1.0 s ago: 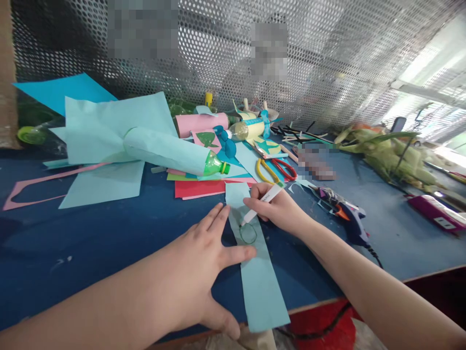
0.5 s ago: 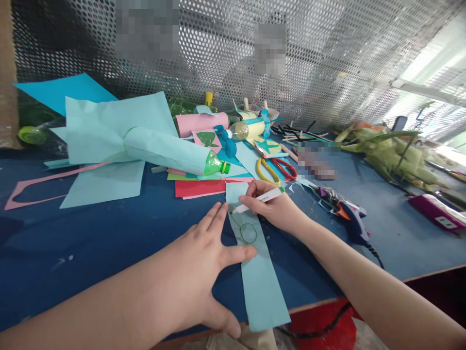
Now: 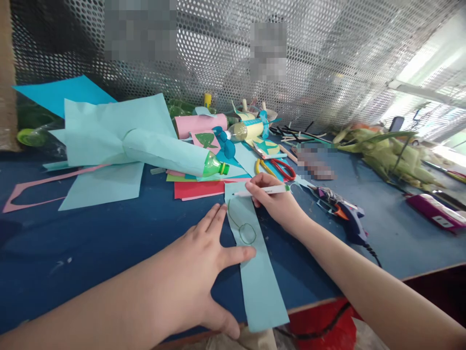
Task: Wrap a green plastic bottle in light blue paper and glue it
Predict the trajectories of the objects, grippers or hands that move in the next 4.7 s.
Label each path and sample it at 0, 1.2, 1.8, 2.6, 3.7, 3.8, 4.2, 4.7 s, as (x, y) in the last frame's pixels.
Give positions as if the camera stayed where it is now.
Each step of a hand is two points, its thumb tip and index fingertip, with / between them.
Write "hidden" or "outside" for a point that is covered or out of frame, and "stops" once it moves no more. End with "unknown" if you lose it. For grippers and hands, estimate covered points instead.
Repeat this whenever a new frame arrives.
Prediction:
white marker with green end: (262, 192) (264, 190) (266, 188) (275, 188) (274, 195) (274, 196) (277, 193) (310, 199)
left hand: (241, 343)/(251, 250) (243, 343)/(252, 249) (251, 338)/(250, 249) (248, 336)/(249, 249) (231, 338)/(251, 253) (233, 338)/(251, 251) (234, 341)/(249, 253) (232, 276)/(244, 229)
right hand: (243, 183)/(252, 192) (244, 184)/(252, 190) (248, 180)/(257, 189) (258, 182)/(270, 190) (258, 195)/(272, 199) (258, 196)/(272, 201) (259, 190)/(274, 198) (287, 182)/(293, 198)

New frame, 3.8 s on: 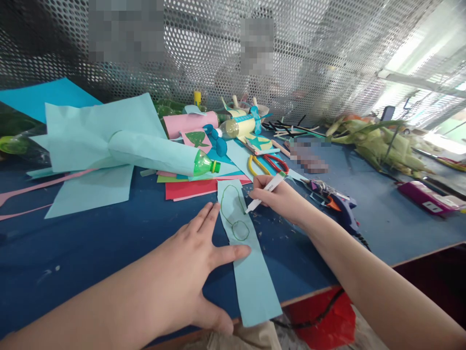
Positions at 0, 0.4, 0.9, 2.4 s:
white marker with green end: (265, 193) (267, 189) (298, 193) (282, 248)
left hand: (227, 335)/(244, 248) (228, 338)/(243, 250) (225, 274)/(236, 226) (237, 237)/(236, 245)
right hand: (249, 193)/(263, 197) (249, 187)/(265, 194) (274, 177)/(282, 193) (256, 240)/(276, 249)

